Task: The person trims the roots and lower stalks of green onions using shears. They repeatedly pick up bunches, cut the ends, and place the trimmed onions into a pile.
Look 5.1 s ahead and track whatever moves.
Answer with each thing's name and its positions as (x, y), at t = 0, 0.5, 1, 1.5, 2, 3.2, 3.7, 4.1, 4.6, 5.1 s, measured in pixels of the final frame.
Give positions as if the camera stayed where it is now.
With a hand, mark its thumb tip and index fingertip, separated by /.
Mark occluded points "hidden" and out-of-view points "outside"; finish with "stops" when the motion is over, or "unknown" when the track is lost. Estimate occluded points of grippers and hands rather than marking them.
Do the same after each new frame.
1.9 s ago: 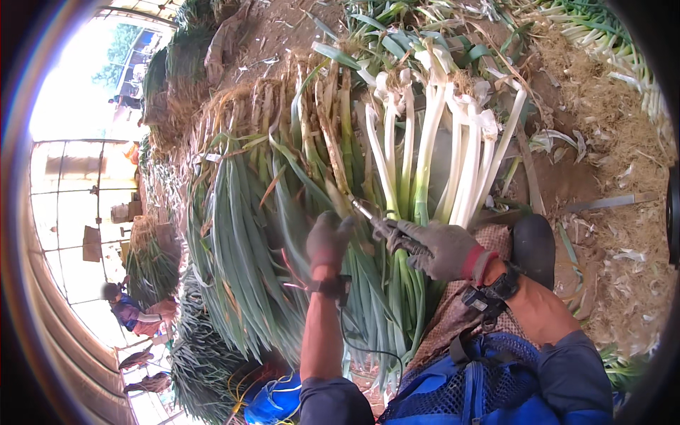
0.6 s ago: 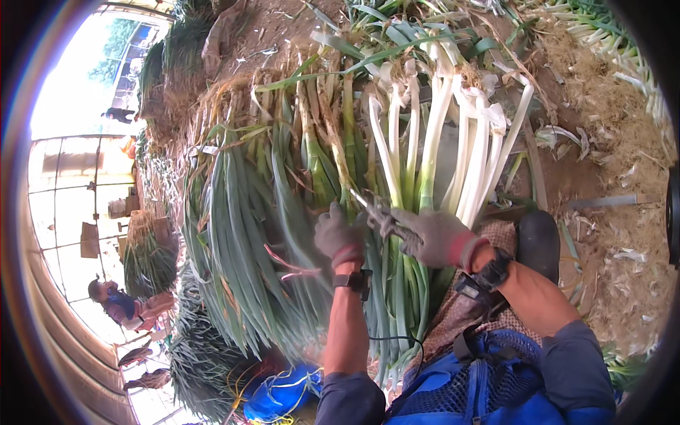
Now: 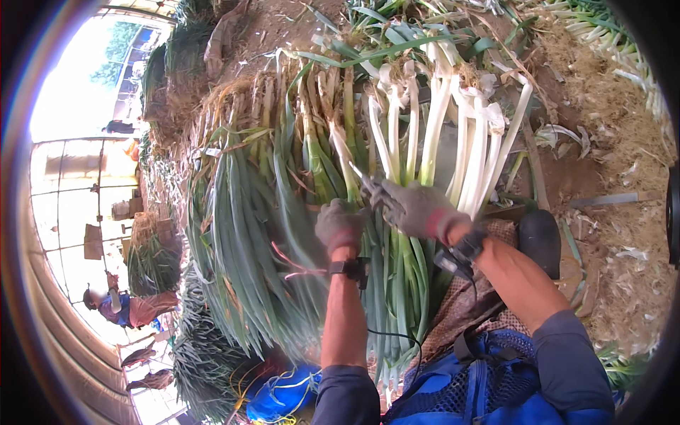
metal air gun with thin nozzle: (376, 190) (379, 158) (404, 173) (439, 202) (427, 200) (392, 166) (377, 159) (392, 164) (419, 185) (444, 187)
green onion: (354, 197) (367, 201) (378, 209) (396, 200) (396, 200) (396, 200) (396, 200) (396, 200) hidden hidden
green onion: hidden hidden hidden (297, 205) (319, 219) (356, 196) (365, 221) (374, 228) (364, 215) (418, 213)
left hand: (364, 210)/(343, 207) (374, 214)/(365, 216) (379, 218)/(377, 219) (351, 161)/(354, 161) (365, 199)/(361, 190) (372, 201)/(364, 198) (384, 229)/(372, 225) (387, 237)/(378, 228) (391, 210)/(381, 204) (402, 185)/(388, 175)
right hand: (394, 214)/(389, 189) (400, 178)/(383, 159) (410, 181)/(396, 163) (452, 220)/(439, 197) (445, 222)/(437, 197) (408, 194)/(408, 161) (391, 182)/(386, 150) (404, 189)/(405, 160) (439, 224)/(437, 177) (454, 219)/(452, 175)

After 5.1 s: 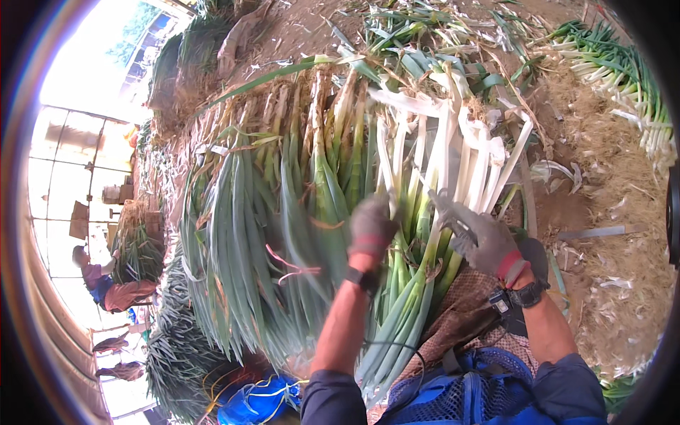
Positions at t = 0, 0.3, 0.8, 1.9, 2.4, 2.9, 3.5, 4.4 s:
metal air gun with thin nozzle: (444, 210) (406, 250) (388, 232) (381, 183) (392, 228) (384, 195) (368, 158) (395, 171)
green onion: (322, 183) (323, 170) (355, 208) (357, 222) (356, 221) (360, 227) (350, 213) (379, 231)
left hand: (403, 206)/(390, 195) (336, 186)/(315, 177) (365, 226)/(348, 224) (362, 244)/(359, 236) (361, 233)/(355, 229) (341, 230)/(348, 235) (358, 226)/(342, 224) (387, 248)/(373, 241)
right hand: (450, 241)/(452, 200) (423, 284)/(420, 247) (411, 260)/(402, 227) (397, 205)/(394, 185) (411, 260)/(405, 227) (401, 218)/(395, 195) (374, 182)/(377, 163) (405, 195)/(408, 168)

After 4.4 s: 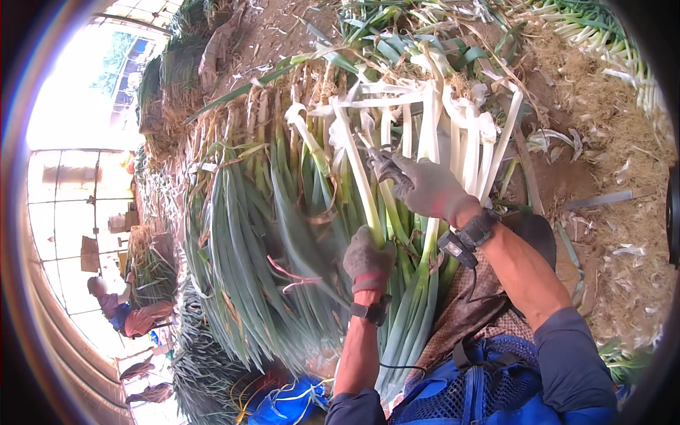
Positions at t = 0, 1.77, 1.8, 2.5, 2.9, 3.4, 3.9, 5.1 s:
metal air gun with thin nozzle: (382, 164) (420, 210) (421, 211) (417, 211) (440, 119) (397, 211) (380, 207) (373, 147)
green onion: (375, 226) (388, 218) (388, 218) (388, 218) (388, 218) hidden hidden hidden
peeled long green onion leaves: hidden (312, 154) (303, 134) (403, 116) (433, 84) (448, 51) stops
green onion: hidden hidden hidden (347, 169) (353, 184) (356, 192) (355, 193) (360, 206)
left hand: (387, 242)/(372, 236) (280, 93)/(300, 91) (267, 84)/(290, 80) (355, 176)/(343, 172) (359, 193)/(345, 190) (356, 202)/(348, 196) (356, 203)/(347, 195) (363, 223)/(355, 222)
right hand: (396, 187)/(397, 158) (436, 237)/(429, 201) (436, 238)/(429, 201) (436, 250)/(431, 219) (439, 138)/(441, 121) (419, 236)/(409, 195) (400, 227)/(390, 197) (390, 172)/(386, 142)

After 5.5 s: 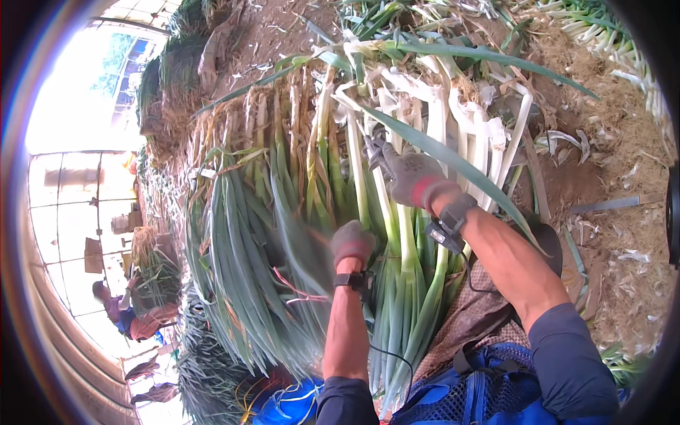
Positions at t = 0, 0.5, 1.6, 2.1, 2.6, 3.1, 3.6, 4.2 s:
metal air gun with thin nozzle: (377, 152) (391, 185) (390, 232) (382, 179) (375, 173) (406, 209) (409, 222) (394, 180)
thin green onion: hidden hidden (350, 226) (362, 231) (368, 235) (400, 252) (417, 258) (417, 258)
green onion: hidden hidden hidden hidden hidden (354, 235) (354, 222) (369, 238)
left hand: (367, 233)/(360, 232) (376, 240)/(369, 238) (361, 237)/(348, 231) (370, 240)/(360, 236) (380, 247)/(376, 246) (407, 271)/(401, 268) (364, 226)/(354, 218) (377, 248)/(366, 249)
right hand: (400, 181)/(391, 150) (410, 213)/(400, 174) (414, 270)/(400, 229) (398, 207)/(389, 170) (399, 200)/(390, 171) (434, 241)/(415, 194) (433, 253)/(428, 204) (404, 212)/(409, 169)

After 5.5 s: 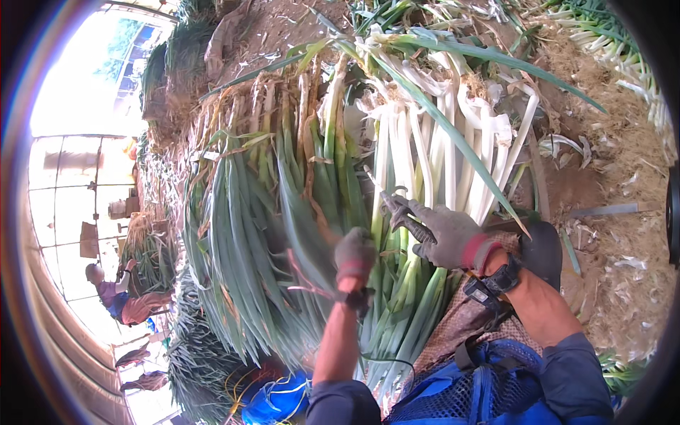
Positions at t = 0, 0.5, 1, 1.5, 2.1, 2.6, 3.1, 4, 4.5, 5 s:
metal air gun with thin nozzle: (402, 212) (396, 229) (399, 222) (381, 244) (379, 257) (352, 184) (368, 213) (422, 235) (388, 242) (387, 247)
green onion: hidden (307, 197) (351, 218) (354, 216) (356, 222) (357, 222) (354, 226) (383, 217) (375, 230) (375, 230)
green onion: hidden (295, 191) (337, 221) (342, 221) (344, 227) (348, 230) (340, 227) (351, 220) (344, 231) (340, 234)
left hand: (367, 239)/(365, 233) (308, 214)/(298, 211) (385, 298)/(376, 292) (352, 234)/(346, 236) (361, 243)/(342, 248) (363, 248)/(352, 251) (355, 248)/(349, 249) (389, 233)/(381, 221) (355, 241)/(346, 237) (316, 199)/(318, 193)
right hand: (418, 248)/(414, 202) (419, 266)/(412, 220) (420, 264)/(409, 218) (415, 281)/(402, 239) (405, 287)/(391, 241) (368, 205)/(362, 175) (386, 248)/(370, 205) (450, 273)/(440, 225) (416, 275)/(398, 230) (416, 282)/(397, 246)

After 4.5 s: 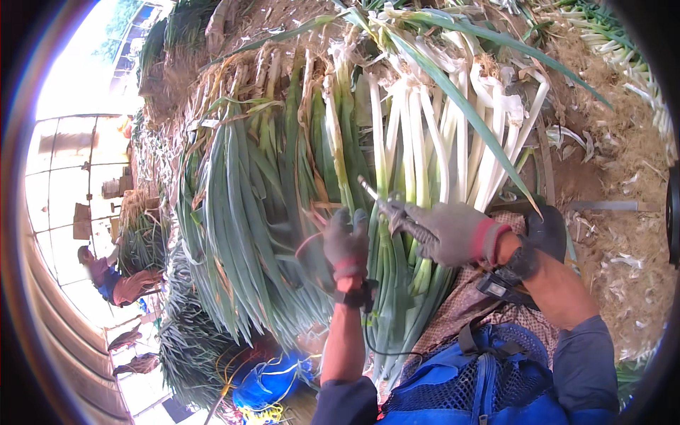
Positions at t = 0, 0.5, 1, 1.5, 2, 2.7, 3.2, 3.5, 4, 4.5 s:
metal air gun with thin nozzle: (395, 214) (394, 219) (369, 163) (365, 153) (371, 151) (405, 192) (393, 193) (374, 210) (360, 164) (361, 138)
green onion: (347, 202) (345, 202) (343, 197) (355, 202) (361, 209) (384, 199) hidden hidden hidden hidden
green onion: hidden hidden hidden hidden hidden (304, 171) (340, 182) (340, 185) (335, 187) (336, 191)
left hand: (358, 213)/(348, 209) (321, 166)/(323, 161) (339, 200)/(333, 197) (357, 218)/(352, 215) (363, 226)/(359, 222) (313, 174)/(295, 171) (345, 201)/(334, 199) (347, 198)/(329, 202) (350, 201)/(328, 196) (345, 210)/(335, 205)
right hand: (423, 249)/(406, 202) (423, 256)/(404, 219) (388, 195)/(385, 160) (382, 179)/(377, 144) (389, 181)/(382, 145) (434, 235)/(422, 183) (412, 233)/(406, 189) (396, 240)/(382, 197) (375, 195)/(374, 167) (382, 169)/(375, 140)

